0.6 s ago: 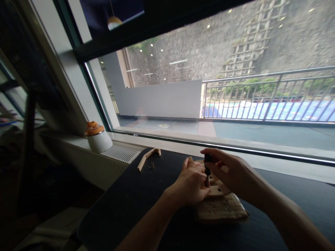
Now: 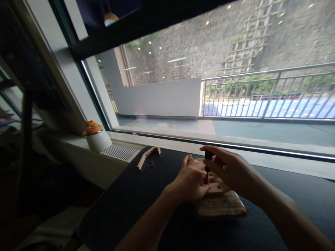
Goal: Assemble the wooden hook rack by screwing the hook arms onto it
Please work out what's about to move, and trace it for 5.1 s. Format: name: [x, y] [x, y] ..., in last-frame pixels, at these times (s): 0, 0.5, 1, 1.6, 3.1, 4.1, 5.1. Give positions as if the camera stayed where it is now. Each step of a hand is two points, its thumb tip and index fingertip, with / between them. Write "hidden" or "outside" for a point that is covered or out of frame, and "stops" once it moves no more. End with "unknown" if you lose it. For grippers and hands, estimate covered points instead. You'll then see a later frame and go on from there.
black-handled screwdriver: [208, 163] [209, 161] [211, 163] [209, 164] [210, 173] [207, 162] [208, 163]
left hand: [210, 187]/[207, 188] [210, 186]/[207, 188] [208, 186]/[207, 189] [208, 192]/[210, 178] [199, 191]/[203, 179] [209, 187]/[206, 186] [204, 186]/[209, 172]
right hand: [206, 160]/[199, 150] [205, 160]/[204, 151] [206, 159]/[205, 153] [208, 157]/[202, 149] [210, 163]/[201, 156] [207, 159]/[198, 148] [208, 159]/[199, 147]

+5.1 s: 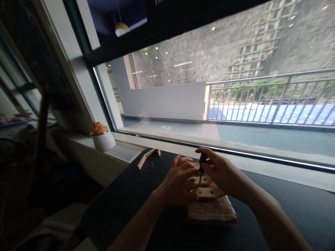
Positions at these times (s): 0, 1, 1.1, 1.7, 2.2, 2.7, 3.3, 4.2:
left hand: [197, 189]/[203, 176] [191, 195]/[191, 184] [190, 197]/[191, 190] [193, 201]/[192, 190] [200, 193]/[201, 186] [202, 194]/[201, 192] stops

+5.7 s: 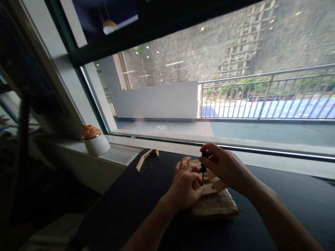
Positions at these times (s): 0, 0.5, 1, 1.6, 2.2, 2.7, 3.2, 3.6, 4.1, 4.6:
left hand: [203, 188]/[203, 186] [204, 188]/[203, 187] [203, 187]/[203, 186] [203, 188]/[202, 187] [205, 188]/[208, 182] [205, 189]/[205, 186] stops
right hand: [201, 158]/[199, 152] [200, 159]/[191, 149] [199, 160]/[193, 150] [197, 161]/[193, 153] [202, 162]/[194, 151] [202, 160]/[195, 152] [202, 162]/[196, 153] [202, 162]/[195, 151] [202, 162]/[198, 154] [201, 161]/[201, 156]

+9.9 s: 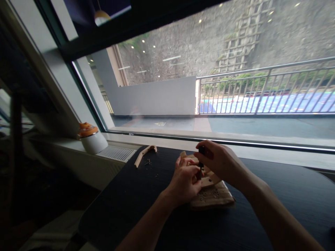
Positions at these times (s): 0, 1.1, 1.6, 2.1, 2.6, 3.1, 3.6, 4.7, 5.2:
black-handled screwdriver: [202, 161] [202, 161] [201, 161] [200, 162] [203, 161] [199, 161] [199, 162] [210, 162] [203, 175]
left hand: [201, 181]/[203, 179] [202, 182]/[202, 180] [202, 181]/[202, 180] [201, 181]/[202, 180] [201, 182]/[202, 181] [199, 190]/[201, 180] [198, 189]/[201, 181] [192, 198]/[190, 180] [195, 193]/[194, 189]
right hand: [197, 154]/[196, 149] [201, 153]/[197, 148] [199, 153]/[195, 149] [200, 154]/[193, 147] [200, 152]/[199, 150] [198, 156]/[191, 148] [197, 158]/[191, 150] [204, 164]/[202, 163] [199, 180]/[203, 184]

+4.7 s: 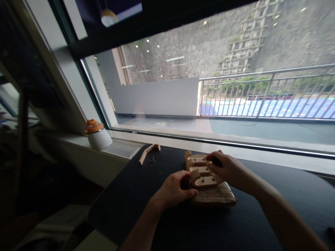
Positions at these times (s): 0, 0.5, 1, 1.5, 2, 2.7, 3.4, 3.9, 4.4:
black-handled screwdriver: [214, 162] [207, 174] [208, 169] [230, 190] [218, 192] [219, 190] [241, 190] [232, 193] [230, 197]
wooden hook rack: [210, 183] [211, 182] [210, 182] [208, 178] [208, 179] [208, 179] [204, 182] stops
left hand: [196, 194]/[194, 178] [199, 190]/[197, 187] [199, 189]/[198, 184] [199, 189]/[199, 182] [199, 189]/[199, 181] [199, 186]/[200, 178] [211, 230]/[217, 216] [214, 230]/[212, 200] [214, 230]/[212, 199]
right hand: [209, 163]/[207, 162] [203, 178]/[207, 182] [202, 172]/[206, 177] [231, 195]/[228, 185] [222, 198]/[216, 189] [222, 199]/[218, 189] [238, 195]/[235, 183] [225, 197]/[223, 192] [229, 200]/[226, 190]

